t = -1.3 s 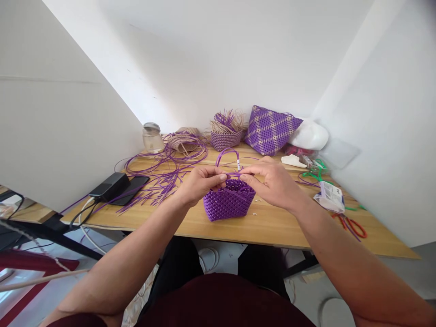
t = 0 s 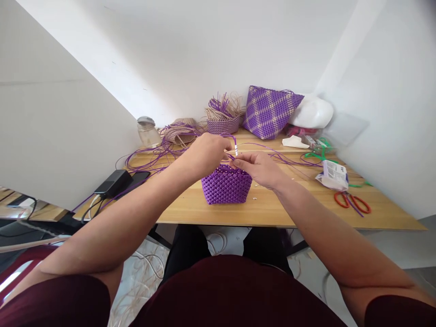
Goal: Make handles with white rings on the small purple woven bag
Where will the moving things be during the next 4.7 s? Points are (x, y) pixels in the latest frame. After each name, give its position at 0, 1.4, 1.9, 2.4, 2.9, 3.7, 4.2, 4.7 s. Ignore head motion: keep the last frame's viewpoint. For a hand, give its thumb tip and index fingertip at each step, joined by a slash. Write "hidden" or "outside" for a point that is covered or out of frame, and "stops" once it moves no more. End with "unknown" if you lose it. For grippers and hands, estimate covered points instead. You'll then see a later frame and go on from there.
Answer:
small purple woven bag: (226, 185) (222, 190) (214, 191) (210, 186) (206, 189) stops
left hand: (225, 154)/(229, 154) (220, 146)/(223, 148) (228, 150)/(224, 151) (227, 145)/(224, 145) (221, 138)/(218, 133) stops
right hand: (231, 162)/(230, 167) (245, 140)/(238, 141) (210, 191)/(208, 171) (204, 193)/(205, 165) (201, 194)/(202, 172) stops

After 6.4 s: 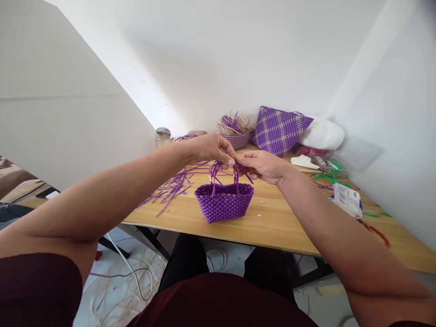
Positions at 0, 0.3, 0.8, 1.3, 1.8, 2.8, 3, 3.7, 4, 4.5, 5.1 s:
small purple woven bag: (224, 203) (223, 204) (226, 200) (224, 201) (222, 200) (227, 198) (229, 202) (236, 286) (236, 281) (236, 286) (225, 284)
left hand: (233, 165)/(234, 161) (236, 164)/(235, 164) (232, 173)/(232, 170) (234, 166)/(235, 161) (235, 162)/(236, 158) (230, 154)/(229, 151) (234, 154)/(230, 152) (210, 207)/(218, 200) (219, 233)/(223, 243) (214, 266)/(220, 257) (209, 279)/(219, 261)
right hand: (234, 158)/(238, 168) (234, 167)/(238, 171) (233, 171)/(230, 175) (229, 176)/(230, 179) (226, 182)/(225, 184) (238, 180)/(240, 188) (243, 180)/(243, 189) (223, 248)/(231, 260) (218, 249)/(224, 257) (214, 262)/(219, 269) (224, 278)/(227, 270)

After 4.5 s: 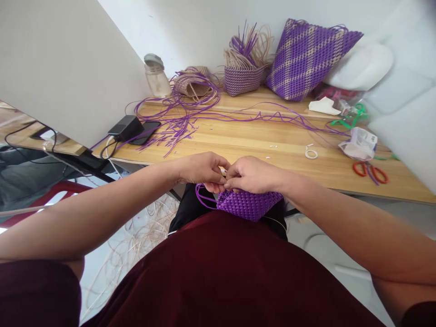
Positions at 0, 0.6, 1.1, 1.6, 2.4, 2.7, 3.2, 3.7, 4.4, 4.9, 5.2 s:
small purple woven bag: (248, 202) (236, 204) (237, 203) (237, 203) (240, 200) (244, 198) (254, 199) (283, 197) (293, 207) (290, 207) (281, 202)
white tape ring: (311, 153) (311, 153) (311, 153) (311, 153) (311, 153) (311, 153) (311, 153) (311, 153) (313, 154) (331, 146) (304, 209)
left hand: (229, 186)/(233, 182) (223, 199)/(230, 188) (224, 200)/(230, 199) (225, 200)/(229, 200) (231, 200)/(231, 202) (237, 199)/(238, 201) (250, 208)/(248, 213) (286, 200)/(279, 204) (279, 212)/(273, 215) (274, 209)/(270, 211) (272, 202)/(269, 204)
right hand: (227, 186)/(231, 192) (234, 201)/(236, 195) (234, 200)/(235, 198) (232, 200)/(237, 197) (239, 198)/(238, 200) (243, 199)/(242, 201) (258, 203)/(257, 206) (307, 145)/(309, 148) (306, 150)/(310, 150) (323, 136)/(325, 141) (296, 194)/(298, 200)

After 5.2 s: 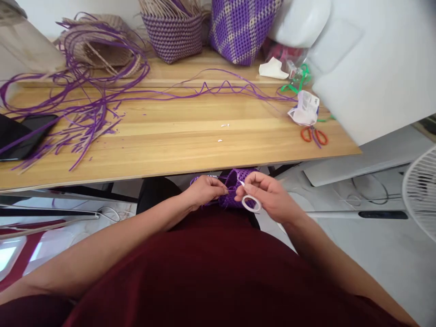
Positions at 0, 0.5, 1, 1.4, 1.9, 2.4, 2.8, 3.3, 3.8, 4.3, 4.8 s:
white tape ring: (251, 203) (236, 203) (241, 201) (245, 201) (271, 157) (262, 140) stops
left hand: (229, 191)/(227, 193) (221, 189)/(222, 186) (223, 189)/(225, 191) (224, 191)/(223, 188) (221, 190)/(219, 190) (220, 190)/(218, 186) (219, 191)/(217, 189) (217, 190)/(215, 189) stops
right hand: (245, 183)/(250, 187) (235, 189)/(236, 191) (242, 187)/(243, 191) (244, 186)/(246, 190) (273, 141)/(275, 143) (260, 130)/(263, 129) (267, 124)/(268, 122) (221, 179)/(224, 184) (227, 184)/(224, 189) stops

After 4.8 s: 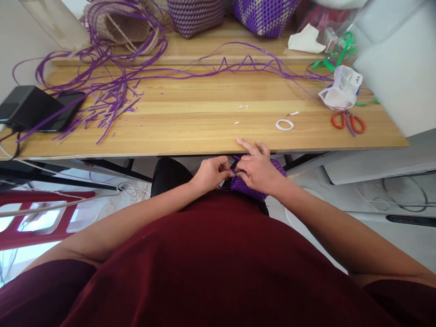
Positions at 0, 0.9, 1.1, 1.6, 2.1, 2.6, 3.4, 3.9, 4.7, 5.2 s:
small purple woven bag: (253, 183) (255, 181) (256, 181) (255, 181) (259, 175) (257, 177) (256, 175) (261, 172) stops
white tape ring: (284, 124) (284, 124) (284, 124) (284, 124) (284, 124) (284, 124) (276, 180) (251, 199) (241, 189) (239, 192)
left hand: (232, 173)/(226, 174) (229, 171)/(233, 172) (231, 171)/(233, 174) (231, 176)/(232, 177) (232, 174)/(233, 179) (233, 178)/(235, 183) (244, 178)/(240, 182) (243, 182)/(241, 183) (241, 178)/(238, 180) (238, 181)/(237, 182)
right hand: (241, 171)/(239, 176) (243, 171)/(240, 176) (243, 171)/(241, 177) (244, 172)/(240, 177) (241, 174)/(239, 177) (300, 111)/(300, 119) (271, 160)/(273, 164) (244, 182)/(247, 185) (248, 183)/(244, 179) (244, 181)/(239, 176)

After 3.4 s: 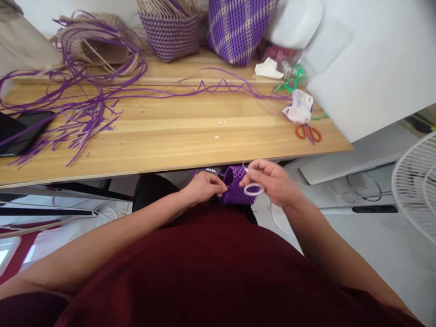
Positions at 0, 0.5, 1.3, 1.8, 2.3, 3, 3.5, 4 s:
small purple woven bag: (238, 185) (242, 182) (243, 182) (242, 181) (244, 186) (251, 196) (250, 201) (246, 202)
white tape ring: (253, 189) (235, 209) (225, 201) (223, 203) hidden hidden hidden hidden
left hand: (227, 189)/(224, 194) (226, 193)/(224, 194) (224, 189)/(222, 192) (222, 192)/(221, 194) (225, 192)/(223, 193) (226, 192)/(232, 189) (226, 193)/(225, 191) (222, 187)/(218, 193)
right hand: (247, 172)/(250, 174) (228, 193)/(230, 196) (231, 194)/(228, 190) (227, 192)/(223, 188) (234, 191)/(232, 193) (235, 183)/(232, 189) (237, 180)/(234, 183) (228, 183)/(231, 187)

